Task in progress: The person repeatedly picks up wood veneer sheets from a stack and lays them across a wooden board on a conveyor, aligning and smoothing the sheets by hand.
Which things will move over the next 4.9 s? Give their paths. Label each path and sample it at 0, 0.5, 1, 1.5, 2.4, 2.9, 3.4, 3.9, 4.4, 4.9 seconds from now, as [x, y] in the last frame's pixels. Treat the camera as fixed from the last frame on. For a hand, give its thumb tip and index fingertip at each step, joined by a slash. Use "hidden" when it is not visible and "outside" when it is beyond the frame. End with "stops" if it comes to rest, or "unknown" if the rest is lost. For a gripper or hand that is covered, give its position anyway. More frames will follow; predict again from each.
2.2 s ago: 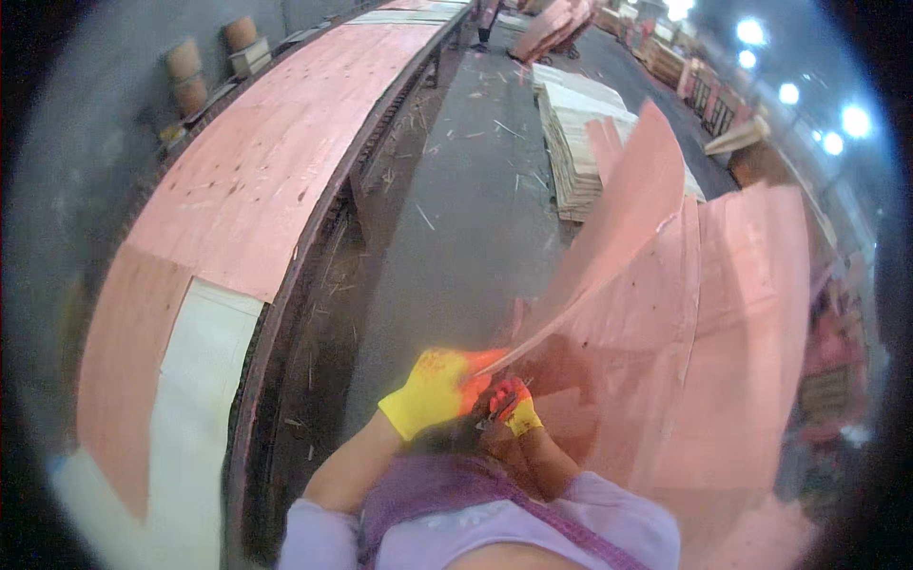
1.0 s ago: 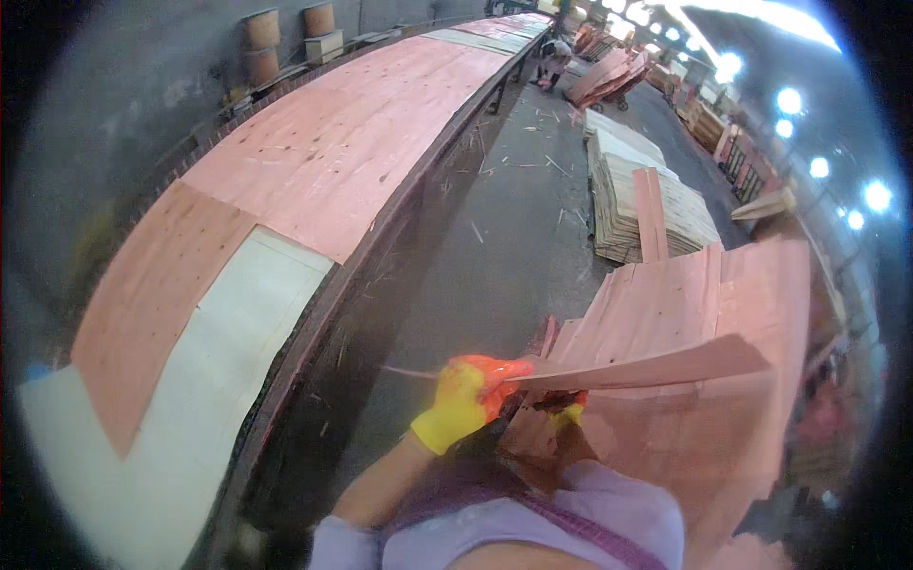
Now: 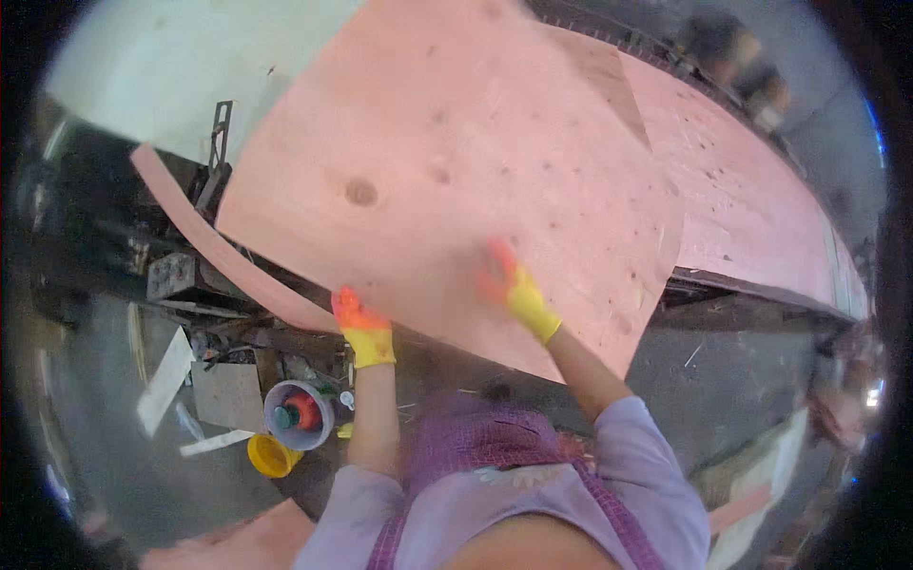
knotty pink veneer sheet: [456, 185] [487, 250] [495, 251] [488, 262] [516, 255] [473, 248] [478, 256] [476, 254] [481, 251] [476, 256]
left hand: [347, 292]/[343, 285] [357, 310]/[349, 312] [313, 248]/[312, 255] [306, 216]/[304, 212] [277, 223]/[275, 218] [275, 246]/[271, 243] [287, 250]/[283, 248] [275, 251]/[271, 248] stops
right hand: [483, 278]/[496, 245] [574, 392]/[569, 397] [564, 371]/[557, 363] [593, 384]/[596, 380] [575, 367]/[583, 361] [563, 366]/[562, 361] [574, 377]/[578, 369] [574, 357]/[574, 351] [574, 357]/[580, 347] [574, 362]/[583, 353]

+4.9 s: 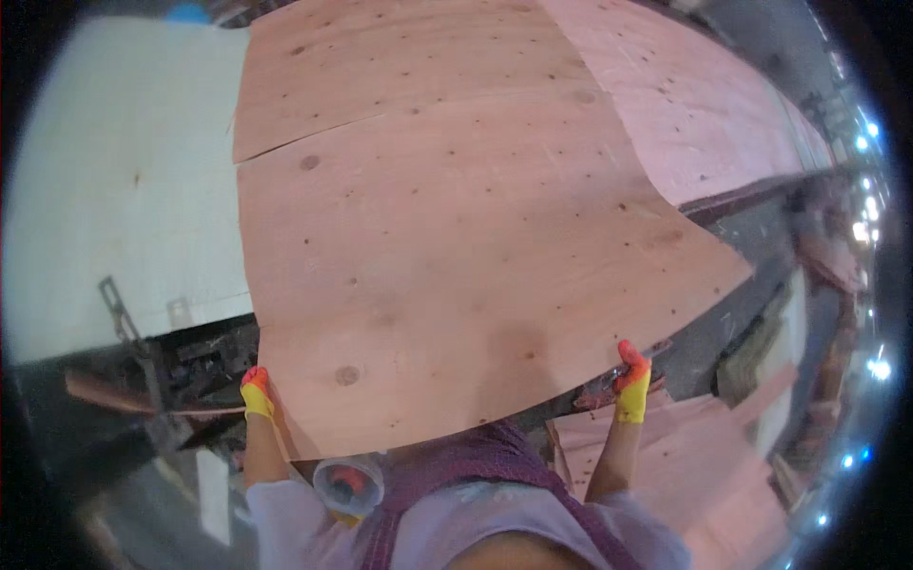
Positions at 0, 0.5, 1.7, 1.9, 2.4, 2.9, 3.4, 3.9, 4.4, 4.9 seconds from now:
knotty pink veneer sheet: [456, 264] [455, 259] [420, 232] [452, 222] stops
utility knife: hidden hidden [444, 225] hidden hidden hidden [554, 244] [532, 235] [443, 262] [446, 264]
left hand: [261, 369]/[256, 367] [271, 368]/[267, 361] [375, 237]/[362, 231] [390, 221]/[384, 221] [361, 206]/[362, 212] [368, 221]/[362, 224] [379, 258]/[340, 223] [421, 247]/[420, 227] [422, 231]/[416, 210] [417, 236]/[409, 206]
right hand: [620, 355]/[624, 341] [609, 363]/[605, 358] [454, 240]/[444, 227] [386, 288]/[381, 277] [281, 305]/[282, 301] [387, 287]/[387, 283] [569, 241]/[571, 240] [550, 233]/[552, 228] [460, 261]/[459, 258] [464, 261]/[463, 256]

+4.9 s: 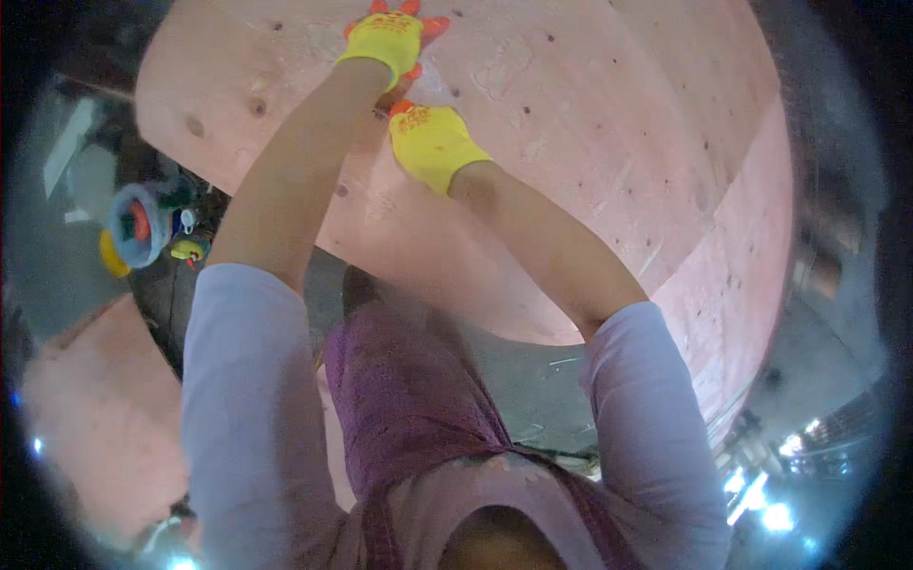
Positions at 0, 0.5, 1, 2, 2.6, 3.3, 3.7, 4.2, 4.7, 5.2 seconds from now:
knotty pink veneer sheet: [478, 93] [478, 93] [478, 93] [478, 93] [478, 93] [478, 93] [478, 93] [478, 93] [478, 93] [511, 95]
wide pink veneer offcut: hidden hidden hidden [515, 295] [508, 296] [483, 331] [495, 331] [200, 42] stops
utility knife: [385, 114] [520, 227] [582, 287] [620, 287] [594, 222] [697, 374] [600, 468] [529, 424] [555, 327] [545, 318]
left hand: [401, 56]/[437, 23] [387, 51]/[408, 15] [454, 94]/[473, 65] [458, 218]/[489, 198] [444, 257]/[457, 237] [375, 299]/[378, 293] [283, 283]/[284, 270] [102, 154]/[101, 134] [348, 156]/[354, 142] [357, 97]/[349, 83]
right hand: [406, 135]/[413, 128] [536, 250]/[539, 249] [593, 306]/[596, 306] [614, 301]/[619, 299] [590, 235]/[600, 233] [700, 370]/[710, 345] [642, 459]/[644, 438] [528, 419]/[522, 394] [577, 327]/[566, 315] [580, 303]/[569, 304]

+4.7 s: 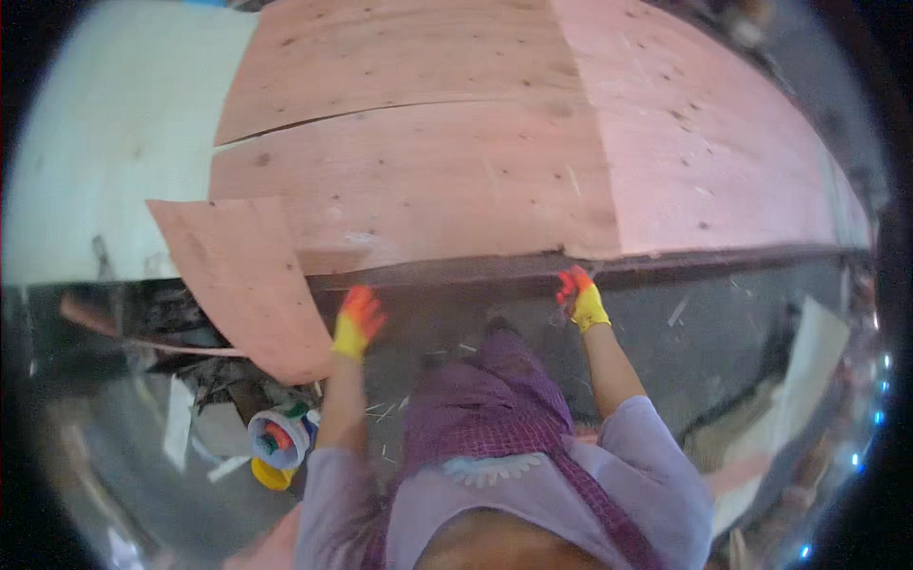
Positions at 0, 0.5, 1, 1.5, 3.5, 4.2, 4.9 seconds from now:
knotty pink veneer sheet: [414, 182] [427, 173] [394, 185] [444, 170] stops
wide pink veneer offcut: [250, 285] [250, 285] [250, 285] [250, 285] [250, 285] [250, 281] [201, 361]
utility knife: [568, 285] [570, 288] [580, 278] [591, 267] [552, 279] [349, 227] [226, 317]
left hand: [356, 293]/[358, 287] [350, 266]/[340, 263] [349, 270]/[348, 265] [511, 266]/[511, 247] [448, 352]/[440, 336] [306, 390]/[296, 383] [275, 354]/[263, 350]
right hand: [578, 270]/[571, 271] [584, 256]/[578, 264] [582, 267]/[580, 268] [579, 266]/[574, 265] [546, 272]/[520, 256] [334, 230]/[334, 222] [225, 344]/[224, 331]

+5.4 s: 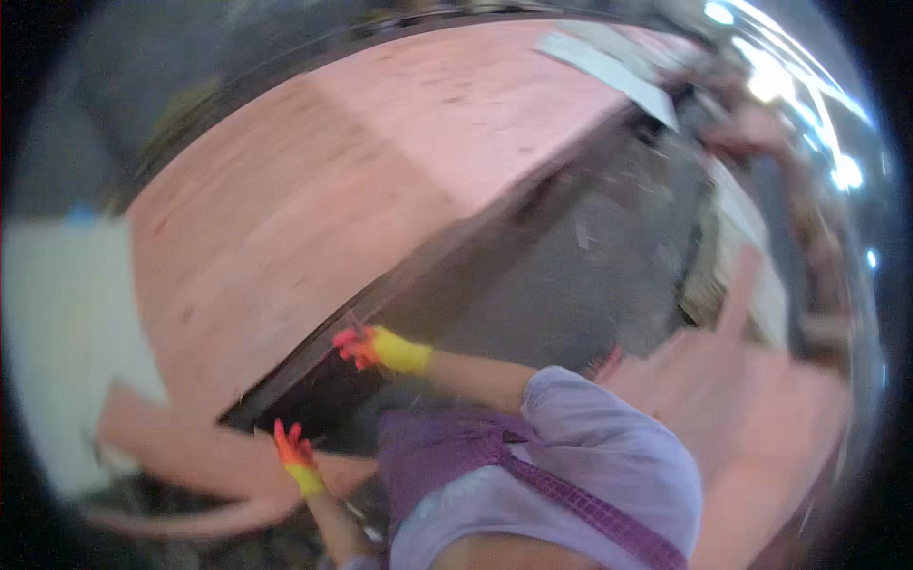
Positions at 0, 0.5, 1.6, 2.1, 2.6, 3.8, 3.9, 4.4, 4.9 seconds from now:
streaked pink veneer sheet: hidden [692, 442] [692, 442] [693, 418] [671, 377] [712, 275] [726, 266] [773, 194] [128, 378]
utility knife: [359, 335] [562, 412] [704, 506] [675, 459] [612, 425] [669, 445] [683, 444] [691, 503] [314, 434]
small veneer scrap: [274, 437] [363, 309] [520, 322] [579, 327] [642, 352] [720, 303] [736, 285] [516, 441] [137, 491]
left hand: [277, 435]/[278, 425] [379, 317]/[382, 305] [539, 320]/[535, 319] [598, 334]/[590, 335] [652, 359]/[645, 356] [709, 308]/[707, 315] [724, 290]/[722, 299] [800, 478]/[799, 380] [157, 482]/[167, 493]
right hand: [348, 350]/[339, 345] [575, 399]/[574, 389] [699, 501]/[704, 505] [672, 470]/[676, 470] [614, 434]/[620, 430] [667, 446]/[692, 413] [683, 445]/[705, 409] [695, 485]/[713, 448] [311, 440]/[262, 428]

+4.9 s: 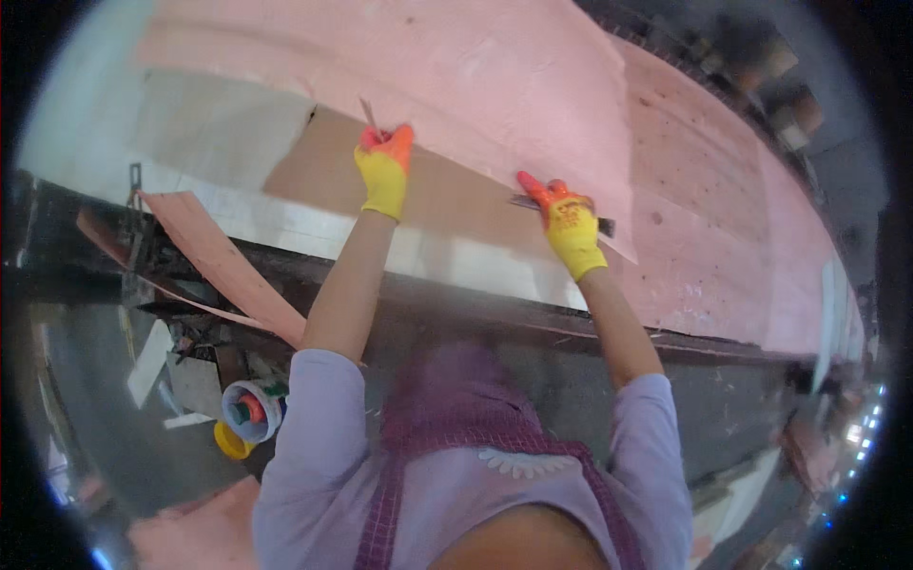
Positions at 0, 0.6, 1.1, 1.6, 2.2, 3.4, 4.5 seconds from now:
wide pink veneer offcut: [228, 268] [228, 268] [228, 268] [228, 268] hidden hidden [160, 249]
streaked pink veneer sheet: [428, 71] [414, 128] [414, 128] [414, 128] [435, 114] [433, 53] [296, 100]
utility knife: [559, 214] [454, 294] [415, 278] [485, 256] [494, 204] [528, 184] [386, 262]
small veneer scrap: [371, 121] [284, 255] [279, 259] [276, 258] [301, 206] [336, 150] hidden
left hand: [404, 132]/[397, 145] [287, 245]/[293, 248] [284, 251]/[293, 254] [279, 261]/[279, 264] [303, 188]/[305, 195] [343, 137]/[344, 139] [210, 272]/[195, 283]
right hand: [548, 215]/[534, 181] [433, 304]/[437, 299] [401, 272]/[407, 274] [486, 234]/[488, 241] [497, 183]/[498, 193] [533, 169]/[533, 173] [377, 257]/[383, 260]

